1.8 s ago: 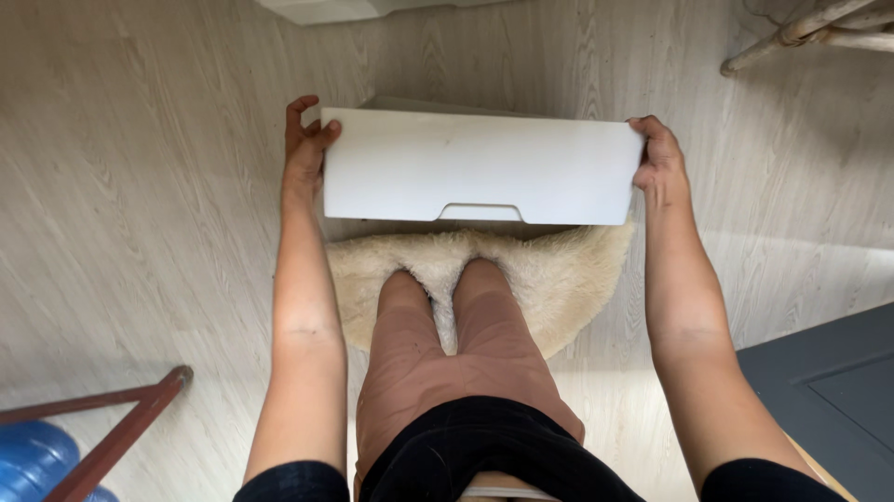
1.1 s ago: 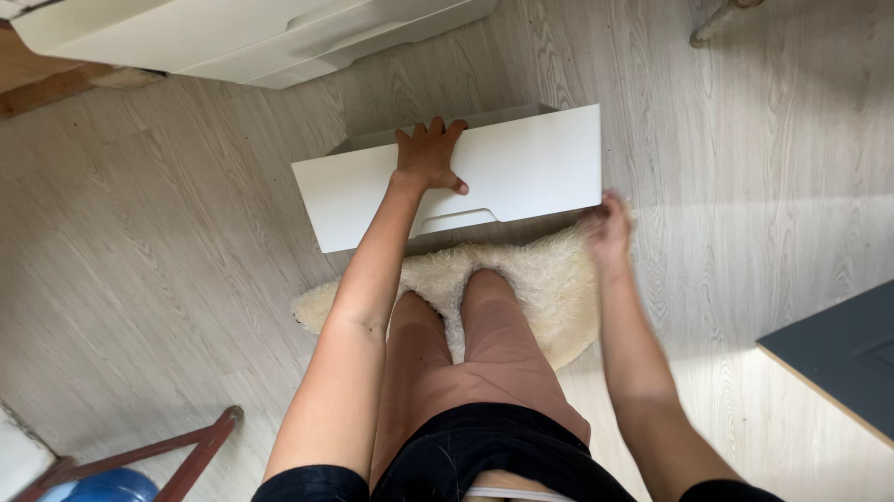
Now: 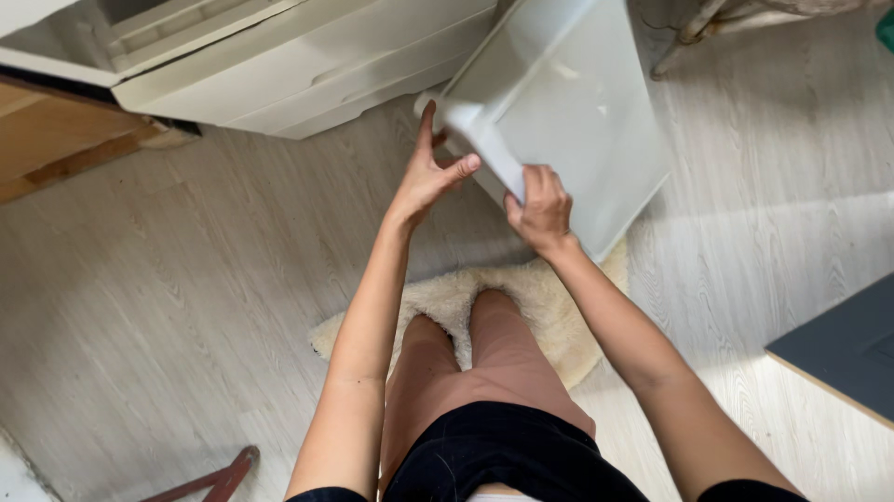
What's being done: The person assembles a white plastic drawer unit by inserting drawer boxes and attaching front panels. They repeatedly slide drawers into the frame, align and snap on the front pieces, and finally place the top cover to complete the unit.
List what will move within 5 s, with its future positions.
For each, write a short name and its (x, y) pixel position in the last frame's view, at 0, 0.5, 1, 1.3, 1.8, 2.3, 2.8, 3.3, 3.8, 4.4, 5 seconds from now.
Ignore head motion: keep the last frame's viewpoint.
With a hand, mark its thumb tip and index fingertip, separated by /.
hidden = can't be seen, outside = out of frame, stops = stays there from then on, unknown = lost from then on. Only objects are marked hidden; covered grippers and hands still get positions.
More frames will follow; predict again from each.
white plastic drawer with front panel: (566, 125) (502, 171) (396, 154) (394, 149) (386, 148) (389, 142) (380, 140) (371, 149) (372, 152) (359, 153) (357, 152)
left hand: (470, 169)/(430, 117) (426, 243)/(437, 224) (358, 250)/(359, 234) (357, 249)/(357, 232) (345, 250)/(347, 233) (340, 245)/(342, 234) (348, 230)/(344, 205) (387, 216)/(386, 206) (408, 223)/(418, 205) (451, 184)/(462, 177) (441, 192)/(464, 181)
right hand: (512, 192)/(525, 169) (470, 242)/(463, 231) (432, 207)/(430, 201) (459, 191)/(448, 188) (462, 185)/(452, 180) (390, 223)/(375, 214) (411, 210)/(393, 197) (490, 190)/(480, 180) (495, 204)/(499, 173) (476, 209)/(482, 191) (479, 213)/(484, 198)

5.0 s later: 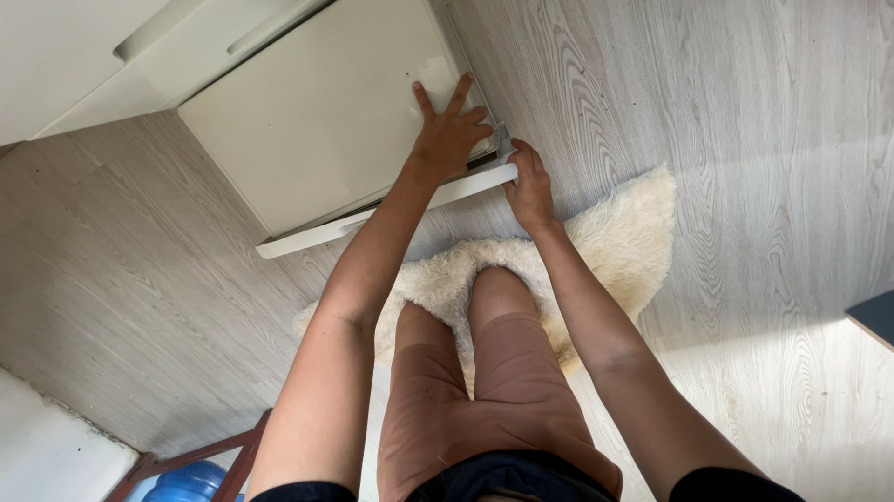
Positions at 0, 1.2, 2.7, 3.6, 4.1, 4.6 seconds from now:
white plastic drawer with front panel: (342, 119) (339, 121) (366, 114) (368, 112) (397, 101) (387, 116)
left hand: (454, 158)/(483, 140) (465, 136)/(491, 130) (424, 186)/(425, 167) (400, 195)/(398, 176) (371, 204)/(368, 187) (426, 194)/(395, 181)
right hand: (506, 177)/(511, 160) (506, 160)/(511, 142) (512, 164)/(505, 138) (498, 169)/(479, 151) (519, 156)/(504, 142) (497, 85)/(534, 47)

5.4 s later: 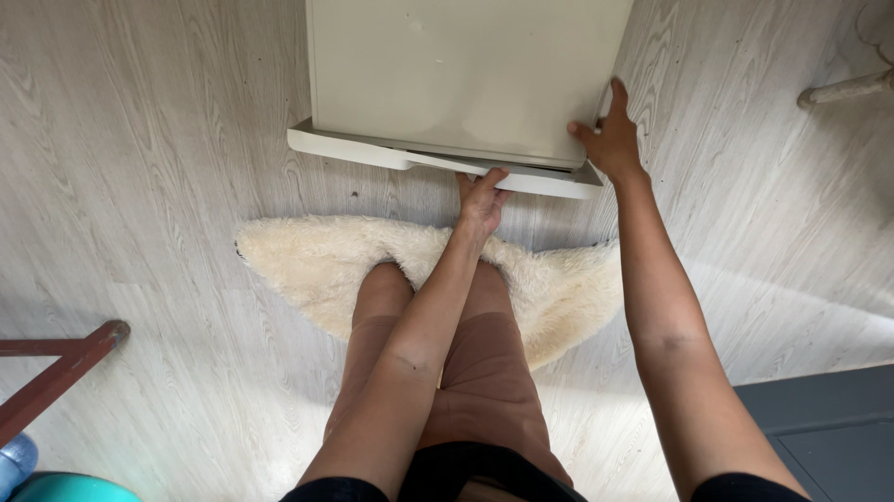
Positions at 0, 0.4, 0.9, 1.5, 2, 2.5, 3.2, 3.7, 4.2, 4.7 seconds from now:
white plastic drawer with front panel: (458, 77) (460, 70) (441, 63) (445, 65) (449, 69) (461, 70) (455, 84) (499, 112) (555, 174) (548, 193)
left hand: (507, 171)/(467, 156) (510, 170)/(465, 155) (516, 157)/(461, 161) (522, 154)/(467, 152) (509, 165)/(496, 155) (377, 135)/(342, 142) (393, 164)/(382, 158) (398, 188)/(410, 174) (456, 256)/(452, 235) (640, 254)/(775, 138)
right hand: (570, 122)/(613, 82) (576, 137)/(595, 132) (571, 106)/(607, 48) outside (609, 8)/outside (445, 99)/(455, 7) (500, 37)/outside (660, 207)/(651, 174) (695, 268)/(704, 217) (703, 344)/(835, 260)

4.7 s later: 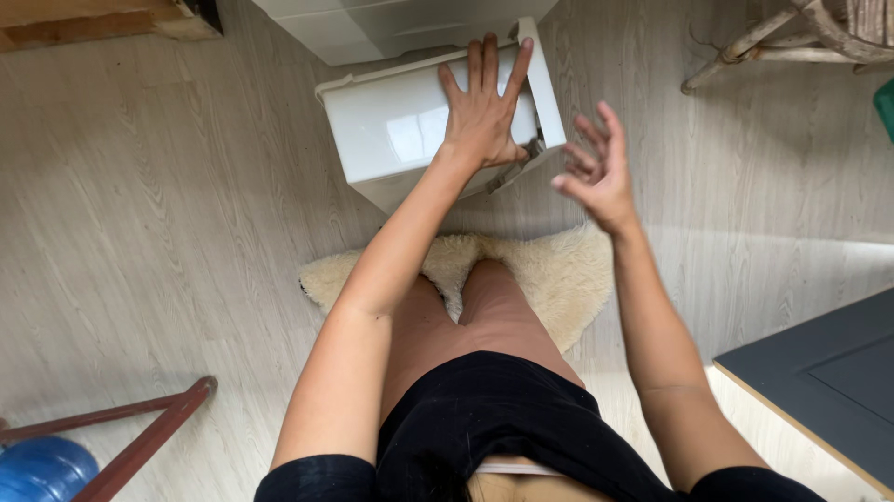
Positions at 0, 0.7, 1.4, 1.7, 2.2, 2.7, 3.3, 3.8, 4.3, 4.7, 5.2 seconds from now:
white plastic drawer with front panel: (440, 123) (440, 121) (440, 123) (436, 120) (428, 120) (426, 120) (466, 138) (450, 137) (407, 157) (404, 119) (426, 166)
left hand: (522, 159)/(526, 43) (527, 149)/(535, 31) (542, 141)/(527, 24) (529, 138)/(526, 25) (529, 145)/(526, 28) (534, 138)/(514, 29) (484, 148)/(495, 131) (537, 187)/(536, 177) (506, 164)/(505, 147) (461, 83)/(472, 43) (441, 104)/(454, 89)
right hand: (553, 173)/(602, 101) (550, 146)/(575, 92) (545, 140)/(568, 89) (544, 141)/(567, 87) (539, 133)/(552, 82) (537, 140)/(552, 87) (559, 184)/(573, 144) (548, 214)/(559, 200) (520, 145)/(525, 108) (518, 72)/(534, 38) (514, 105)/(521, 104)

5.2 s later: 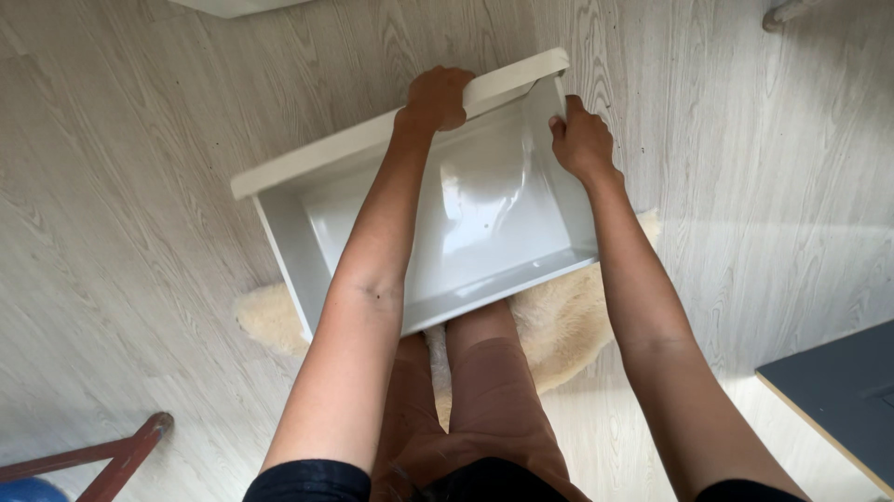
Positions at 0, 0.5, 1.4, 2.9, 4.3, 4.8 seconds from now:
white plastic drawer with front panel: (433, 202) (463, 223) (453, 207) (459, 213) (510, 277) (504, 228)
left hand: (450, 109)/(469, 82) (466, 116)/(483, 73) (459, 109)/(475, 69) (460, 72)/(426, 22) (373, 257)/(359, 138) (374, 248)/(374, 159)
right hand: (557, 117)/(568, 111) (545, 105)/(551, 95) (541, 102)/(549, 101) (494, 114)/(527, 91) (458, 351)/(426, 307) (436, 313)/(407, 267)

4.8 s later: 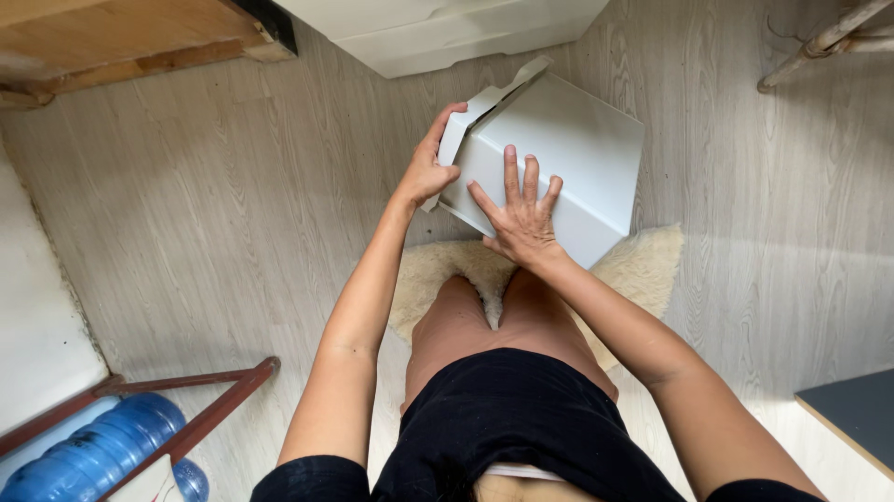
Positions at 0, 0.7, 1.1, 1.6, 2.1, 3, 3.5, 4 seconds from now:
white plastic drawer with front panel: (538, 160) (535, 157) (538, 154) (545, 154) (548, 155) (527, 189) (537, 207) (496, 214)
left hand: (452, 170)/(462, 104) (440, 173)/(448, 107) (443, 171)/(453, 110) (460, 168)/(473, 97) (460, 161)/(467, 78) (475, 173)/(473, 110) (457, 173)/(473, 143) (446, 155)/(476, 129)
right hand: (487, 240)/(471, 185) (492, 243)/(486, 207) (502, 243)/(496, 205) (504, 234)/(495, 187) (502, 221)/(505, 178) (563, 163)/(562, 120) (633, 127)/(636, 100) (613, 150)/(650, 72)

